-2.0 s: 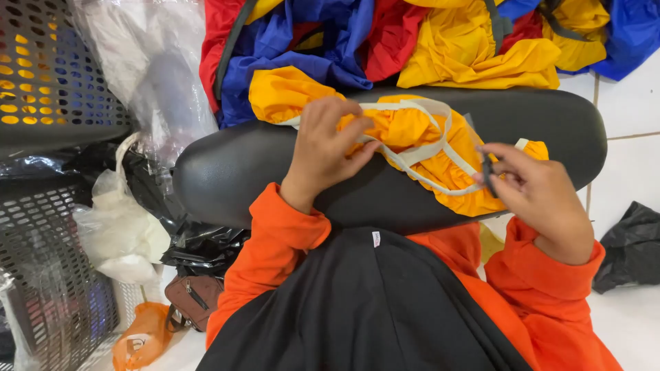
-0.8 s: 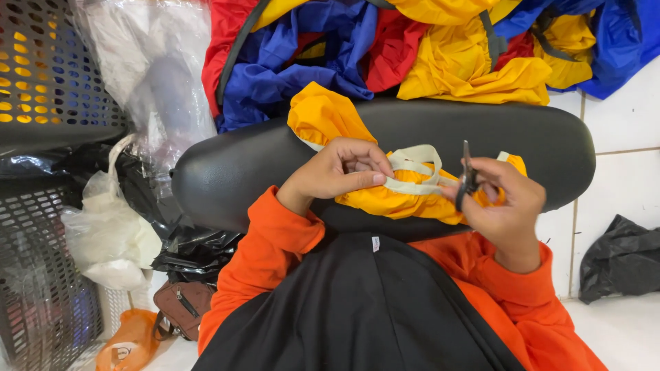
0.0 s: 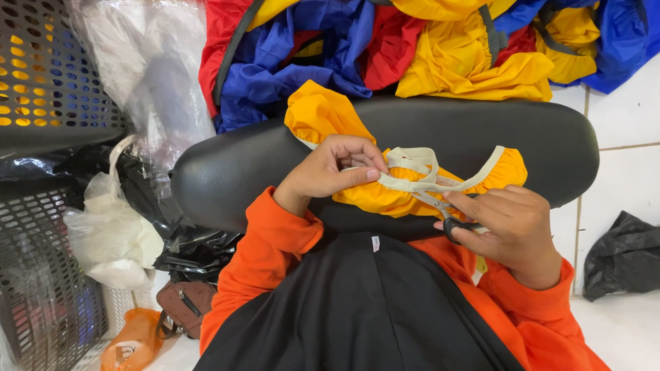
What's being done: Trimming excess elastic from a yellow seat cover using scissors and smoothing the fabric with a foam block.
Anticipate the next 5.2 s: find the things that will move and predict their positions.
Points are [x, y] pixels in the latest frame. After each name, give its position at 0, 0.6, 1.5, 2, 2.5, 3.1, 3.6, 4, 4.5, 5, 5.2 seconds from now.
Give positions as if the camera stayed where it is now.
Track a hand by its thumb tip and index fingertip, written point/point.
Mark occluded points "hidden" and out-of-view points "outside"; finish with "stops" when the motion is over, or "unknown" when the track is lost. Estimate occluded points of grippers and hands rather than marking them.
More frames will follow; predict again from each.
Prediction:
black-handled scissors: [443, 209] [446, 206] [420, 212] [416, 207] [414, 197] [419, 203] [425, 199] [423, 197] [424, 195] [462, 182] [447, 194]
left hand: [374, 177]/[380, 172] [374, 175]/[381, 170] [381, 174]/[391, 165] [381, 178]/[389, 166] [380, 174]/[386, 162] [379, 175]/[384, 163] [380, 176]/[384, 164] [381, 177]/[386, 165] [380, 175]/[385, 163] [381, 196]/[389, 186] [382, 199]/[390, 177]
right hand: [452, 225]/[447, 197] [455, 213]/[450, 191] [419, 225]/[421, 199] [417, 218]/[417, 195] [416, 207]/[421, 182] [420, 211]/[423, 184] [428, 207]/[434, 183] [426, 205]/[433, 180] [429, 203]/[433, 178] [436, 202]/[459, 165] [447, 207]/[446, 179]

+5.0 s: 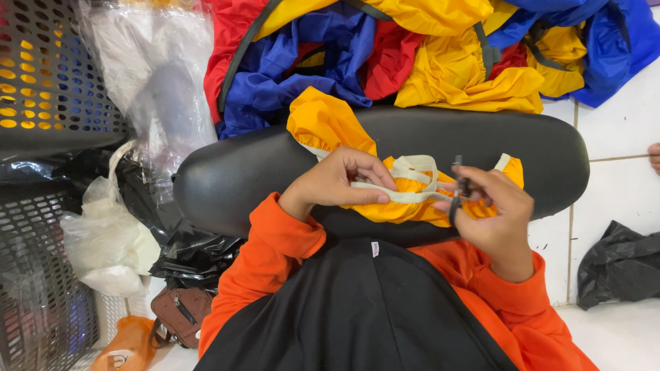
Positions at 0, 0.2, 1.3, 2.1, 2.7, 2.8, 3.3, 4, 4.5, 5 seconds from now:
yellow seat cover with white elastic trim: [404, 191] [405, 190] [447, 165] [455, 156] stops
black-handled scissors: [459, 188] [444, 199] [649, 194] [491, 202] [422, 205] [421, 204] [420, 196] [424, 195] [423, 194] [484, 186]
left hand: [381, 200]/[388, 190] [381, 203]/[389, 182] [346, 149]/[354, 133] [372, 178]/[359, 187] [369, 181]/[366, 189] [368, 180]/[366, 188] [369, 170]/[368, 178] [371, 171]/[369, 179] [371, 173]/[369, 180] [373, 181]/[372, 184]
right hand: [434, 207]/[456, 171] [445, 212]/[444, 184] [626, 180]/outside [461, 209]/[492, 172] [423, 214]/[429, 188] [425, 213]/[430, 186] [424, 210]/[428, 180] [428, 210]/[433, 177] [429, 209]/[432, 177] [461, 180]/[486, 164]

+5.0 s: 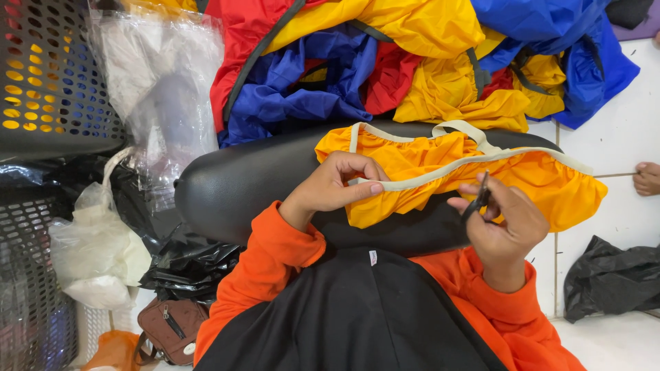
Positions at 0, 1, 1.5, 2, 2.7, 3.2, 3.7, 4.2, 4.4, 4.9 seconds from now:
yellow seat cover with white elastic trim: [454, 168] [465, 208] [442, 190] [427, 195] [420, 197] [394, 195] [422, 196] [425, 179] [416, 173] [401, 167]
black-handled scissors: [480, 198] [595, 218] [412, 257] [469, 170] [433, 149] [501, 185] [507, 198] [379, 258] [383, 252] [443, 192]
left hand: [377, 191]/[375, 194] [355, 187]/[361, 184] [344, 139]/[353, 139] [357, 159]/[357, 153] [351, 162]/[350, 152] [315, 138]/[308, 127] [306, 207]/[351, 224] [370, 164]/[386, 171] [360, 158]/[379, 151] [367, 171]/[383, 156]
right hand: [458, 192]/[482, 177] [548, 233]/[581, 204] [404, 269]/[396, 248] [444, 173]/[464, 154] [419, 162]/[422, 136] [501, 198]/[493, 173] [480, 204]/[503, 185] [384, 242]/[375, 240] [390, 240]/[374, 234] [436, 189]/[441, 173]

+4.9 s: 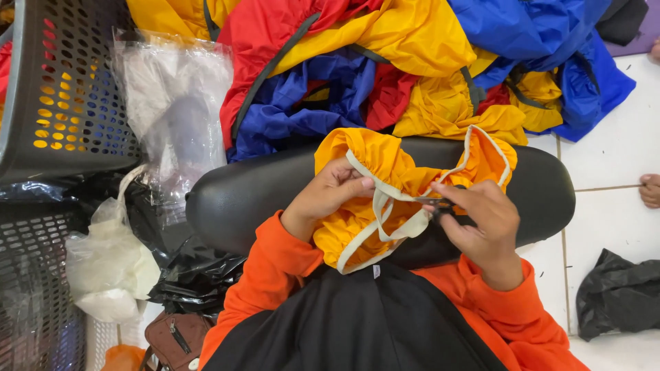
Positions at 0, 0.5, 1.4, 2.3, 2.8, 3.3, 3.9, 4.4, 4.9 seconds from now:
yellow seat cover with white elastic trim: [397, 180] [386, 189] [395, 189] [409, 179] [380, 163] [380, 149] [383, 162] [379, 170] [376, 174]
black-handled scissors: [437, 203] [431, 199] [432, 240] [505, 217] [500, 213] [488, 216] [523, 214] [488, 198] [523, 203]
left hand: [366, 184]/[381, 170] [369, 196]/[378, 170] [357, 198]/[361, 166] [331, 192]/[334, 168] [318, 167]/[311, 138] [438, 232]/[434, 186] [416, 194]/[403, 206] [377, 186]/[388, 189] [366, 168]/[372, 172]
right hand: [431, 200]/[434, 185] [436, 197]/[427, 181] [422, 218]/[430, 225] [486, 194]/[500, 199] [470, 210]/[494, 192] [453, 242]/[460, 204] [477, 220]/[502, 187] [456, 211]/[475, 180] [486, 218]/[497, 191]

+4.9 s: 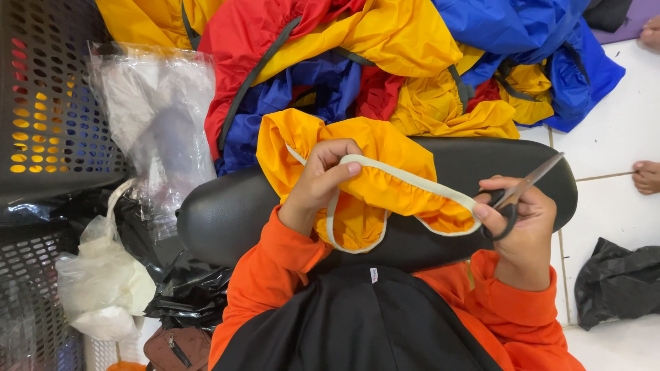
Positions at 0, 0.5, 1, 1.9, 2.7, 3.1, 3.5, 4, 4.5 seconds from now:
yellow seat cover with white elastic trim: [366, 173] [369, 177] [375, 163] [437, 159] [431, 159] [430, 173] [439, 172] [438, 170] [457, 162]
black-handled scissors: [514, 194] [531, 189] [536, 183] [636, 203] [628, 202] [628, 199] [647, 202] stops
left hand: [355, 168]/[361, 171] [362, 167]/[364, 167] [441, 222]/[441, 193] [399, 193]/[395, 192] [390, 184]/[398, 171] [384, 207]/[405, 185] [369, 214]/[399, 192] [381, 211]/[397, 192] [379, 199]/[382, 200]
right hand: [478, 210]/[488, 183] [495, 208]/[504, 182] [509, 188]/[518, 170] [610, 191]/[633, 187] [604, 189]/[628, 184] [600, 186]/[629, 182] [633, 188]/[657, 187] [632, 188]/[653, 185] [652, 187]/[648, 189]

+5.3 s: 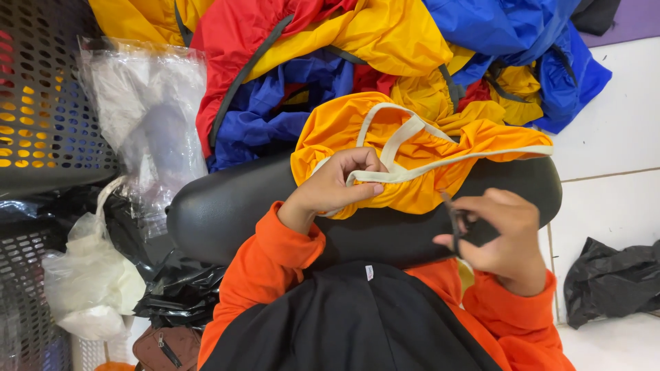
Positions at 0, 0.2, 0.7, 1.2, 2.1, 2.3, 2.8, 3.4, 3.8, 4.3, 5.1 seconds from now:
yellow seat cover with white elastic trim: [412, 153] [412, 152] [410, 152] [410, 151] [410, 151] [409, 151] [409, 150] [409, 150] [409, 158] [432, 173] [428, 170]
black-handled scissors: [454, 222] [422, 215] [420, 213] [421, 208] [425, 211] [424, 209] [424, 207] [462, 193] [484, 193] [583, 186] [516, 183]
left hand: [378, 193]/[363, 183] [377, 192]/[371, 178] [375, 195]/[376, 178] [384, 203]/[386, 182] [382, 199]/[387, 185] [383, 198]/[389, 185] [380, 196]/[386, 183] [385, 204]/[395, 190] [354, 202]/[378, 194] [342, 200]/[343, 199] [359, 201]/[362, 195]
right hand: [440, 239]/[453, 206] [419, 220]/[426, 201] [421, 221]/[425, 199] [422, 217]/[426, 195] [428, 219]/[433, 196] [426, 220]/[429, 194] [429, 215]/[431, 191] [423, 206]/[440, 173] [456, 209]/[469, 182] [548, 189]/[568, 174] [488, 191]/[511, 163]

